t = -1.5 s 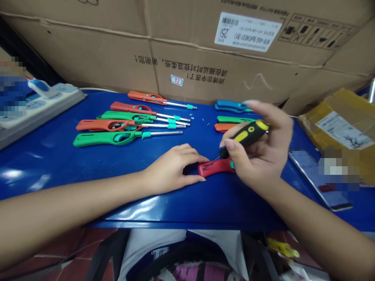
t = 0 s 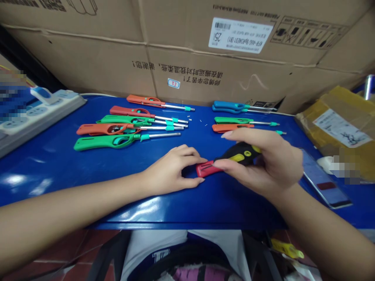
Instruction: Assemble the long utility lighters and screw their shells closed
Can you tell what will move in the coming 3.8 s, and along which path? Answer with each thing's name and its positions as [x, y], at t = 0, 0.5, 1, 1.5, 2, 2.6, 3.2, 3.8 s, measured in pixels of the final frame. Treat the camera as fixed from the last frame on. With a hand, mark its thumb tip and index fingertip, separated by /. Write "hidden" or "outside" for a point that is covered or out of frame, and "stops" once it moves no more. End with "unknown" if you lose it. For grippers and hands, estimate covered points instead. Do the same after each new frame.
black and yellow screwdriver: [234, 155] [232, 149] [235, 154] [234, 153] [230, 150] [230, 152] [226, 148] [224, 144]
red utility lighter: [212, 168] [223, 165] [216, 168] [216, 168] [219, 167] [216, 169] [217, 167] [220, 165]
right hand: [218, 159]/[218, 134] [237, 150]/[223, 117] [222, 153]/[220, 135] [222, 153]/[219, 134] [223, 157]/[217, 124] [219, 157]/[215, 133] [221, 154]/[210, 122] [226, 149]/[211, 117]

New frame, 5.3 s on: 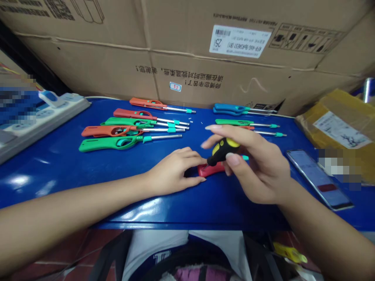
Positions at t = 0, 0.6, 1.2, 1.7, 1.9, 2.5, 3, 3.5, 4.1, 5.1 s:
black and yellow screwdriver: [221, 151] [233, 151] [228, 148] [233, 153] [243, 157] [306, 113] [275, 136] [265, 137] [259, 142] [277, 152]
red utility lighter: [218, 168] [213, 166] [216, 165] [209, 167] [204, 168] [214, 159] [228, 115] [238, 111] [239, 117] [239, 117]
green lighter shell half: [232, 121] [232, 121] [232, 121] [232, 121] [232, 121] [232, 121] hidden hidden hidden [229, 128]
left hand: [205, 179]/[209, 169] [203, 174]/[209, 166] [204, 175]/[208, 167] [203, 174]/[209, 166] [203, 173]/[209, 165] [200, 171]/[204, 159] [218, 123]/[213, 121] [233, 111]/[231, 106] [225, 122]/[228, 122] [212, 137]/[210, 132]
right hand: [223, 159]/[208, 134] [216, 156]/[217, 141] [219, 158]/[210, 131] [214, 162]/[212, 142] [215, 161]/[216, 149] [265, 104]/[265, 116] [244, 129]/[245, 131] [241, 127]/[240, 135] [237, 130]/[236, 140] [241, 141]/[245, 148]

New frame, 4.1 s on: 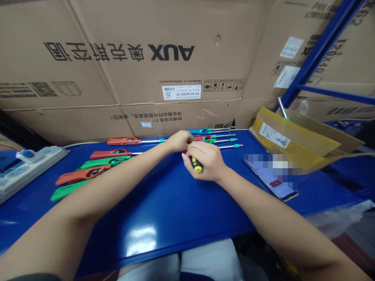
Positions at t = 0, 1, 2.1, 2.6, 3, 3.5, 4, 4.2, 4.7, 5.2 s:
black and yellow screwdriver: [195, 162] [195, 170] [174, 167] [179, 162] [185, 154] [175, 159] stops
green lighter shell half: hidden [179, 155] [169, 190] [172, 189] [173, 190] [168, 178] [171, 195] [180, 212] [182, 207] [182, 207]
green lighter shell half: hidden [179, 158] [169, 195] [172, 195] [172, 194] [168, 195] [168, 195] [175, 192] [173, 193] [168, 193]
metal nozzle tube with wires: hidden hidden [196, 182] [199, 181] [201, 180] [196, 181] [191, 183] [188, 183] [181, 183] [175, 182]
clear lighter fuel tank: hidden hidden hidden hidden hidden [164, 190] [164, 190] [164, 190] [160, 191] [158, 186]
left hand: [191, 146]/[195, 145] [174, 163]/[175, 158] [167, 196]/[174, 186] [168, 196]/[174, 187] [167, 196]/[174, 186] [163, 183]/[169, 182] [161, 190]/[172, 183] [165, 209]/[177, 202] [167, 193]/[168, 188] [162, 188]/[167, 184]
right hand: [185, 156]/[189, 162] [184, 164]/[187, 169] [177, 173]/[173, 169] [180, 167]/[176, 159] [191, 155]/[186, 154] [179, 182]/[168, 175] [178, 162]/[186, 169] [179, 180]/[184, 183] [178, 186]/[179, 188] [179, 182]/[179, 186]

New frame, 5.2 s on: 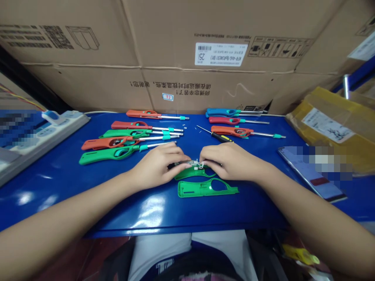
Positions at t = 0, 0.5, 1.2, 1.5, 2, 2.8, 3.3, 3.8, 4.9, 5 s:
green lighter shell half: [206, 189] [206, 189] [206, 189] [206, 189] [206, 189] [206, 189] [207, 188] [198, 180] [195, 171] [196, 171]
green lighter shell half: [195, 173] [198, 174] [193, 161] [195, 160] [196, 158] [194, 155] stops
metal nozzle tube with wires: [204, 163] [207, 164] [206, 154] [210, 153] [216, 152] [212, 164] [218, 162] [226, 157] [222, 171] [223, 171]
clear lighter fuel tank: [186, 164] [187, 169] [180, 154] [183, 164] [189, 168] [190, 162] stops
left hand: [189, 167]/[192, 163] [190, 174]/[194, 165] [186, 157]/[188, 154] [188, 170]/[192, 165] [189, 172]/[194, 168] [186, 160]/[190, 155] [195, 199]/[195, 183] [186, 187]/[187, 178] [187, 177]/[192, 168] [187, 177]/[192, 168]
right hand: [206, 163]/[205, 167] [208, 165]/[206, 167] [206, 156]/[207, 156] [206, 154]/[207, 153] [209, 154]/[209, 152] [213, 166]/[211, 163] [222, 166]/[216, 162] [226, 161]/[224, 158] [227, 173]/[226, 173] [227, 173]/[227, 172]

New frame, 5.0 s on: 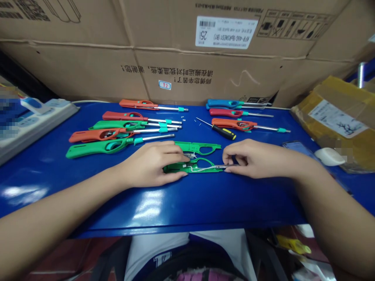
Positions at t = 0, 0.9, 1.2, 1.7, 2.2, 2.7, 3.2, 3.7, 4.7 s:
metal nozzle tube with wires: [224, 166] [226, 164] [221, 164] [218, 165] [221, 165] [219, 167] [217, 167] [219, 168] [211, 171]
left hand: [185, 173]/[191, 162] [187, 173]/[192, 164] [188, 166]/[192, 164] [191, 164]/[192, 161] [190, 166]/[192, 164] [189, 166]/[194, 164] [187, 167]/[192, 162] stops
right hand: [229, 169]/[228, 168] [223, 169]/[216, 165] [213, 171]/[209, 167] [212, 171]/[212, 169] [214, 168]/[215, 172] [222, 165]/[222, 167] [218, 166]/[223, 169] [223, 170]/[225, 170] [206, 164]/[188, 154]

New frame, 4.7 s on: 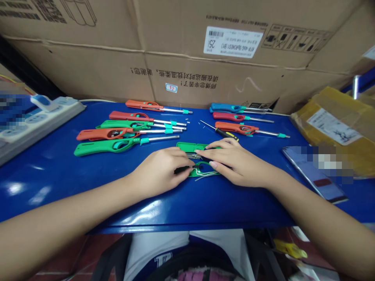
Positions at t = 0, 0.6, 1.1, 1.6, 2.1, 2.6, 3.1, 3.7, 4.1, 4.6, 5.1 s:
metal nozzle tube with wires: [216, 173] [239, 172] [239, 172] [239, 172] [239, 172] [239, 172] [239, 172] [239, 172] [239, 172] [239, 172] hidden
small teal trigger piece: hidden hidden hidden hidden hidden hidden [249, 117] [219, 151] [224, 146] [214, 156] [211, 171]
left hand: [192, 170]/[196, 169] [193, 170]/[197, 169] [196, 176]/[200, 174] [196, 175]/[200, 173] stops
right hand: [211, 166]/[194, 155] [251, 124]/[244, 122] [229, 147]/[223, 142] [243, 125]/[234, 122] [240, 126]/[236, 123] [242, 125]/[237, 127] [244, 117]/[244, 118] [218, 149]/[212, 152] [224, 137]/[216, 146] [214, 165]/[208, 155] [215, 179]/[205, 172]

